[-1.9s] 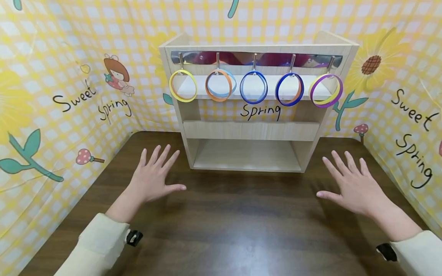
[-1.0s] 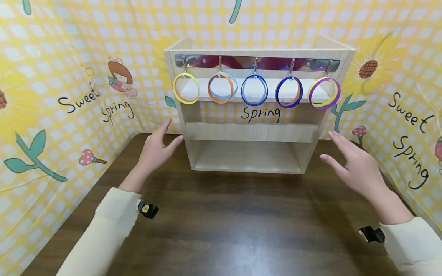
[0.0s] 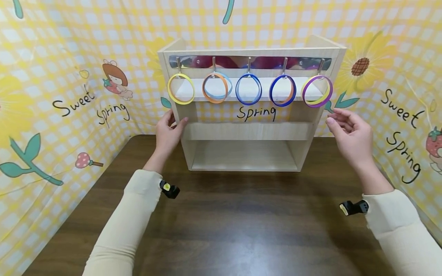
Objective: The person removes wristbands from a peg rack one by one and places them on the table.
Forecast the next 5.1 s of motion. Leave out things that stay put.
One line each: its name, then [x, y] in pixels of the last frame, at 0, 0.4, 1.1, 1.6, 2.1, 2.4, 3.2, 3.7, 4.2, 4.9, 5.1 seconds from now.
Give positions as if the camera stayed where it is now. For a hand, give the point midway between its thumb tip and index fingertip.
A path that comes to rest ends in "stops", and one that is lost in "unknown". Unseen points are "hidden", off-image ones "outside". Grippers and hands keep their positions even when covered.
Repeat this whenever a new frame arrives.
purple wristband: [318, 91] [318, 91] [317, 91] [319, 91] [323, 90] [323, 86] [288, 116] [260, 141] [238, 158] [218, 170] [215, 174]
right hand: [320, 115] [318, 108] [316, 101] [316, 100] [323, 95] [324, 92] [292, 119] [264, 141] [241, 157] [220, 168] [217, 171]

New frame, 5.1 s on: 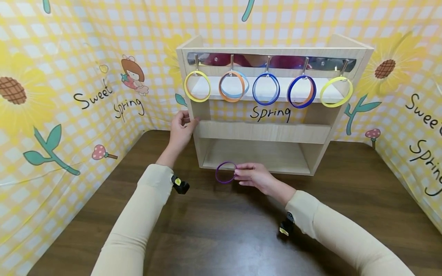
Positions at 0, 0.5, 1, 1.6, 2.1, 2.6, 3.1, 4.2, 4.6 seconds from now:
purple wristband: [227, 172] [220, 179] [218, 181] stops
right hand: [228, 170] [222, 175] [219, 177] [219, 177] [218, 177] [219, 178] [224, 178] [266, 152] [293, 134]

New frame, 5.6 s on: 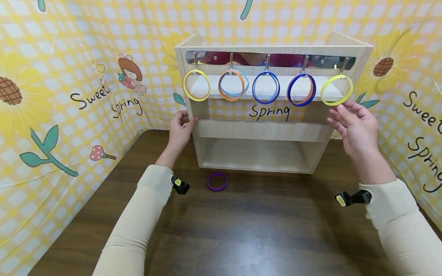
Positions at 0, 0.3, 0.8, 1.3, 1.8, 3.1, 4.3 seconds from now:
yellow wristband: [336, 90] [336, 90] [338, 90] [338, 90] [344, 86] [279, 139] [244, 170]
right hand: [330, 105] [331, 103] [330, 100] [332, 99] [339, 96] [282, 143] [246, 168]

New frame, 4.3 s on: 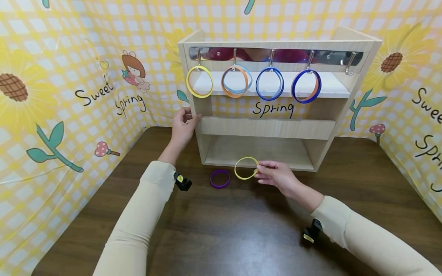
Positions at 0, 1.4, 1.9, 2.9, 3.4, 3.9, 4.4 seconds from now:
yellow wristband: [247, 168] [241, 179] stops
right hand: [250, 166] [242, 175] [241, 177] [241, 177] [244, 175] [257, 158] [276, 136]

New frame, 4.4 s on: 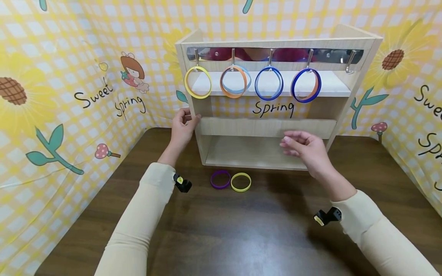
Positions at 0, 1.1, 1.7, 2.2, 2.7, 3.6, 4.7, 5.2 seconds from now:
dark blue wristband: [306, 86] [306, 86] [306, 85] [306, 86] [307, 87] [313, 77] [276, 142] [271, 161]
right hand: [276, 136] [305, 97] [304, 95] [303, 95] [304, 96] [315, 87] [280, 143] [274, 160]

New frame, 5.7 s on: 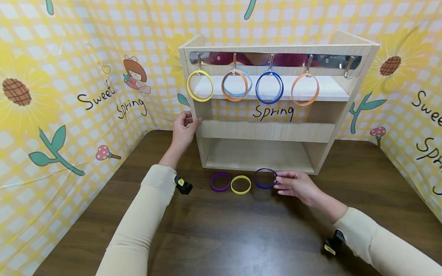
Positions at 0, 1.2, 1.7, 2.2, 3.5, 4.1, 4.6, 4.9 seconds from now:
dark blue wristband: [266, 179] [262, 186] stops
right hand: [268, 177] [264, 184] [264, 184] [265, 184] [293, 121] [299, 105] [300, 100] [301, 98]

